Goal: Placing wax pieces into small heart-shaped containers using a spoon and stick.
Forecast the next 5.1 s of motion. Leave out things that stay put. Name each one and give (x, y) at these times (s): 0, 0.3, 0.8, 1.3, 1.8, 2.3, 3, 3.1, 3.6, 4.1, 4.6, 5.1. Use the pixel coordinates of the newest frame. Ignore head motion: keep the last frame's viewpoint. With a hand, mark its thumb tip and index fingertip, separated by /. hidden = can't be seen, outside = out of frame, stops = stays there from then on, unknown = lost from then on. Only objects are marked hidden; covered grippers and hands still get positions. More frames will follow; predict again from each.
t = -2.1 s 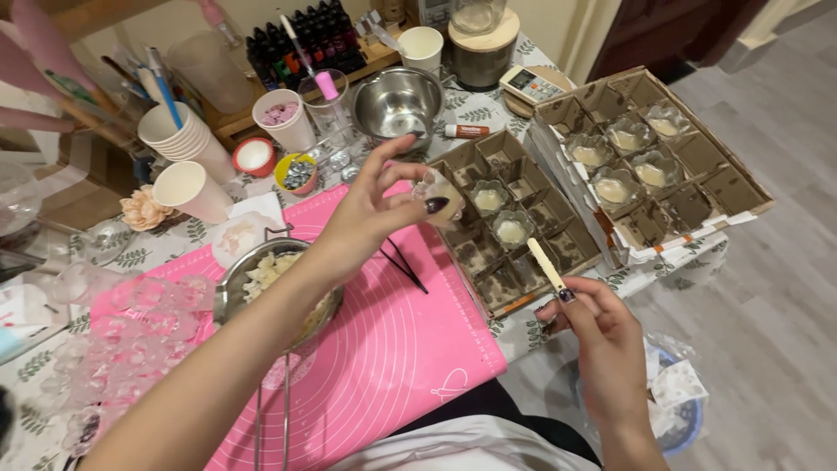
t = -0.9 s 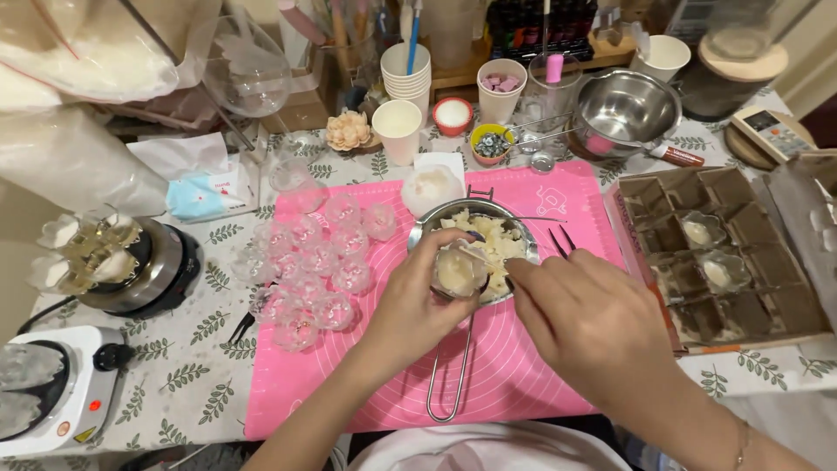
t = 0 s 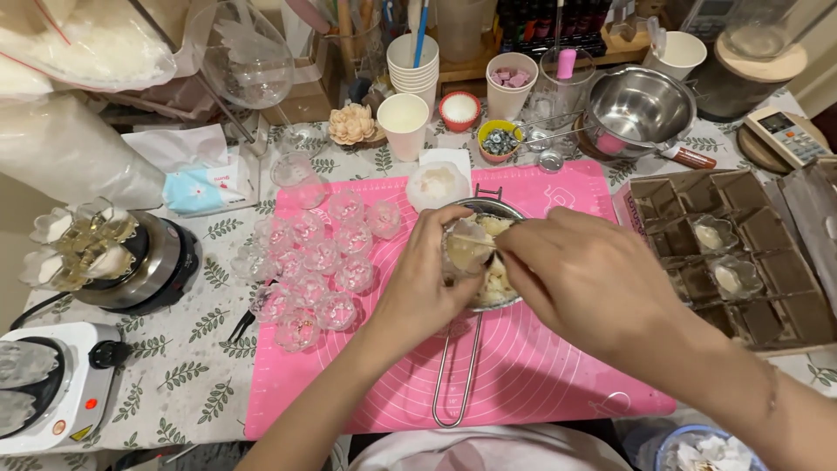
small flower-shaped glass cup: (467, 249) (457, 251) (470, 246) (467, 246) (462, 244) (448, 245) (455, 254) (465, 249) (456, 244) (462, 248) (460, 248) (467, 233)
flat wooden stick: (481, 242) (484, 243) (488, 231) hidden hidden hidden (504, 237) hidden hidden hidden hidden hidden
left hand: (484, 275)/(465, 220) (473, 272)/(450, 226) (478, 264)/(468, 213) (473, 267)/(463, 217) (471, 269)/(461, 221) (453, 266)/(449, 212) (471, 272)/(459, 225) (467, 279)/(466, 215) (462, 263)/(455, 218) (478, 274)/(466, 217) (465, 272)/(459, 219) (469, 258)/(471, 199)
right hand: (509, 267)/(515, 255) (503, 266)/(513, 259) (513, 242)/(508, 230) (514, 255)/(528, 254) (511, 237)/(506, 229) (495, 250)/(512, 252) (497, 247)/(496, 242) (500, 245)/(505, 240) (496, 247)/(507, 246) (502, 245)/(508, 246) (499, 242)/(508, 247) (503, 232)/(505, 233)

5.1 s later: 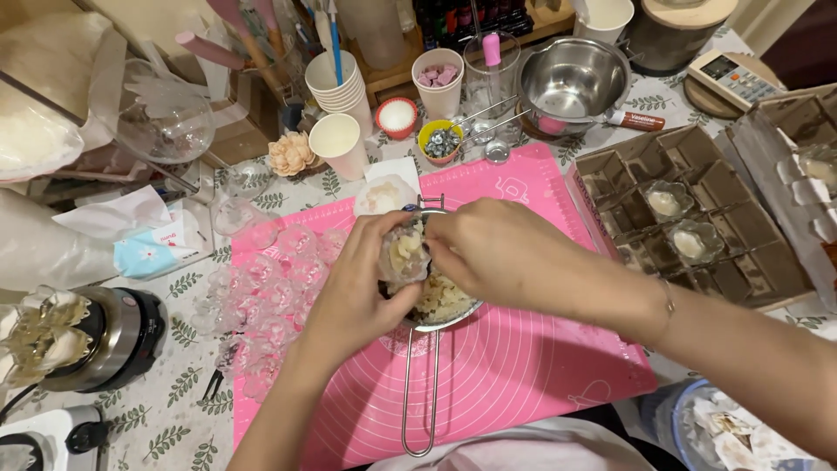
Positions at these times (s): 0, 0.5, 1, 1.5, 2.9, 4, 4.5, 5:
small flower-shaped glass cup: (404, 255) (394, 268) (386, 272) (389, 294) (408, 276) (394, 255) (376, 251) (373, 276)
flat wooden stick: hidden hidden hidden hidden hidden hidden (442, 281) (460, 251)
left hand: (414, 279)/(400, 221) (412, 278)/(390, 239) (413, 289)/(391, 245) (403, 327)/(406, 277) (415, 308)/(417, 252) (393, 274)/(392, 229) (384, 260)/(366, 223) (395, 283)/(374, 250)
right hand: (436, 251)/(441, 250) (434, 269)/(441, 262) (424, 262)/(430, 257) (431, 282)/(423, 264) (453, 257)/(443, 241) (424, 278)/(433, 294) (430, 273)/(434, 294) (483, 270)/(487, 263)

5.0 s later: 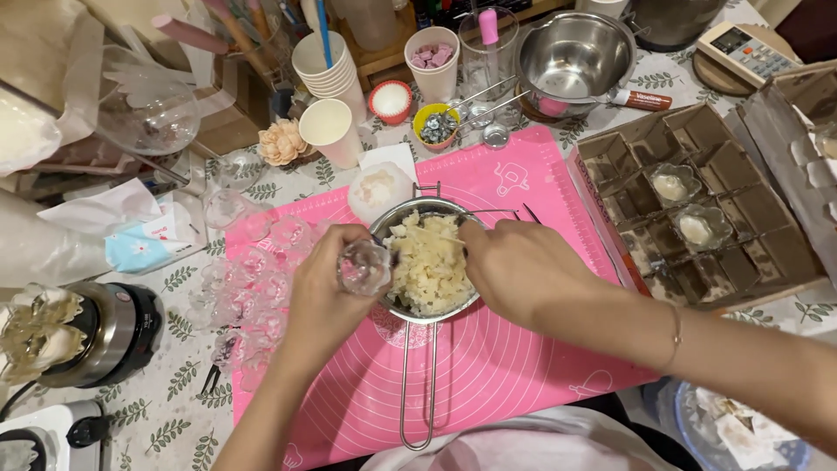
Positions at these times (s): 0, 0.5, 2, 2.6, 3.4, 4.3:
small flower-shaped glass cup: (364, 267) (342, 273) (345, 325) (392, 325) (364, 290) (389, 286)
flat wooden stick: (454, 239) (450, 245) hidden (488, 314) (452, 295) (417, 288)
left hand: (387, 273)/(364, 240) (383, 278)/(364, 261) (388, 327)/(368, 314) (415, 347)/(382, 291) (383, 319)/(387, 228) (413, 308)/(395, 254)
right hand: (477, 259)/(481, 252) (471, 263)/(464, 241) (547, 340)/(536, 318) (522, 333)/(509, 309) (498, 350)/(481, 303) (473, 308)/(454, 283)

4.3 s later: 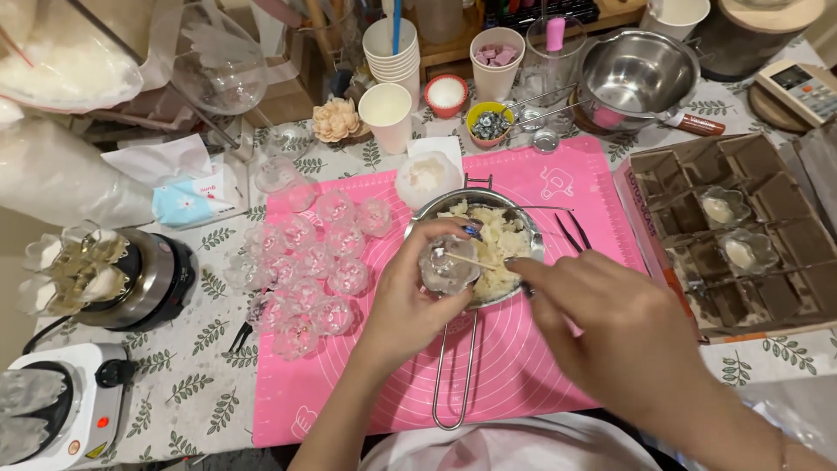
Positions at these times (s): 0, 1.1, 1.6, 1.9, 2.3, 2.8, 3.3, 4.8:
small flower-shaped glass cup: (449, 264) (425, 260) (429, 249) (396, 257) (392, 266) (404, 277) (441, 283) (468, 292)
flat wooden stick: (484, 266) (438, 304) (450, 285) (494, 265) (533, 266) (538, 289) (577, 289) (490, 300)
left hand: (468, 289)/(459, 235) (456, 246)/(419, 223) (449, 246)/(414, 218) (426, 253)/(386, 225) (420, 265)/(380, 232) (436, 274)/(395, 239) (470, 294)/(435, 246) (494, 327)/(485, 282)
right hand: (540, 289)/(521, 265) (455, 318)/(455, 348) (469, 303)/(450, 318) (519, 296)/(495, 297) (558, 304)/(550, 274) (565, 332)/(560, 294) (617, 322)/(609, 287) (535, 331)/(520, 297)

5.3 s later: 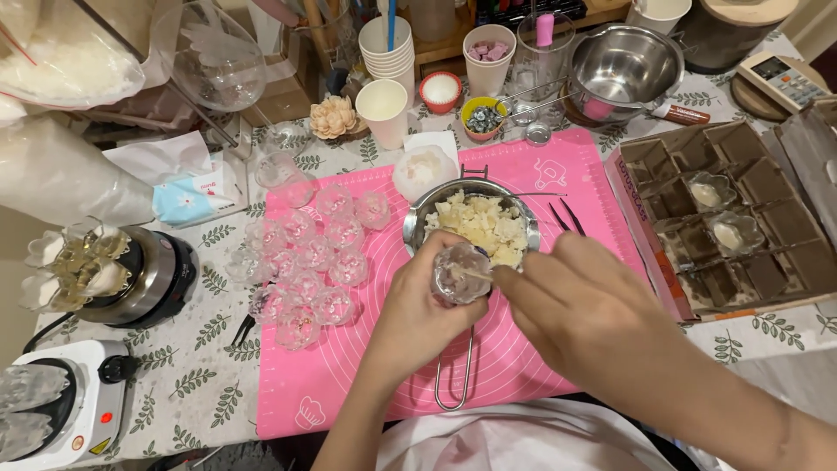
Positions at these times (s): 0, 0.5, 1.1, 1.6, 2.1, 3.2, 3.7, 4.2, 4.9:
small flower-shaped glass cup: (460, 273) (458, 279) (445, 284) (456, 271) (427, 258) (193, 396) (257, 341) stops
flat wooden stick: (479, 275) (480, 282) (459, 294) (472, 288) (521, 254) (529, 249) (531, 249) (598, 180) (563, 220)
left hand: (485, 302)/(467, 260) (479, 295)/(459, 250) (474, 295)/(452, 253) (463, 289)/(448, 244) (444, 269)/(414, 235) (230, 387)/(173, 388) (266, 383)/(208, 354) (265, 352)/(259, 347) (337, 305)/(327, 306)
right hand: (520, 305)/(505, 271) (515, 313)/(505, 280) (494, 321)/(484, 295) (504, 303)/(502, 296) (556, 284)/(537, 284) (562, 276)/(550, 262) (563, 276)/(554, 257) (593, 219)/(582, 220) (592, 250)/(595, 241)

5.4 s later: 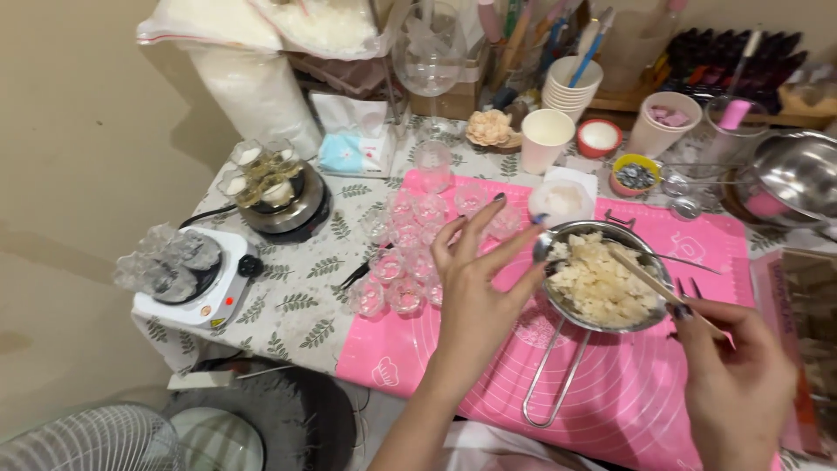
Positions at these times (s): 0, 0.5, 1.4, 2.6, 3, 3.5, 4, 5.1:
flat wooden stick: (654, 284) (697, 276) hidden (693, 299) (693, 299) hidden hidden hidden
white tissue sheet: (351, 114) (351, 114) (351, 114) (345, 94) (328, 36) (621, 355) (614, 322) (613, 335)
left hand: (540, 269)/(541, 237) (546, 283)/(531, 228) (472, 227)/(439, 191) (316, 67)/(318, 65) (318, 47)/(301, 15) (585, 353)/(603, 311) (582, 357)/(602, 344) (579, 357)/(601, 350)
right hand: (686, 318)/(689, 309) (758, 315)/(757, 292) (628, 302)/(648, 292) (602, 349)/(606, 316) (595, 341)/(598, 312) (615, 356)/(614, 310) (639, 364)/(618, 340) (652, 370)/(622, 348)

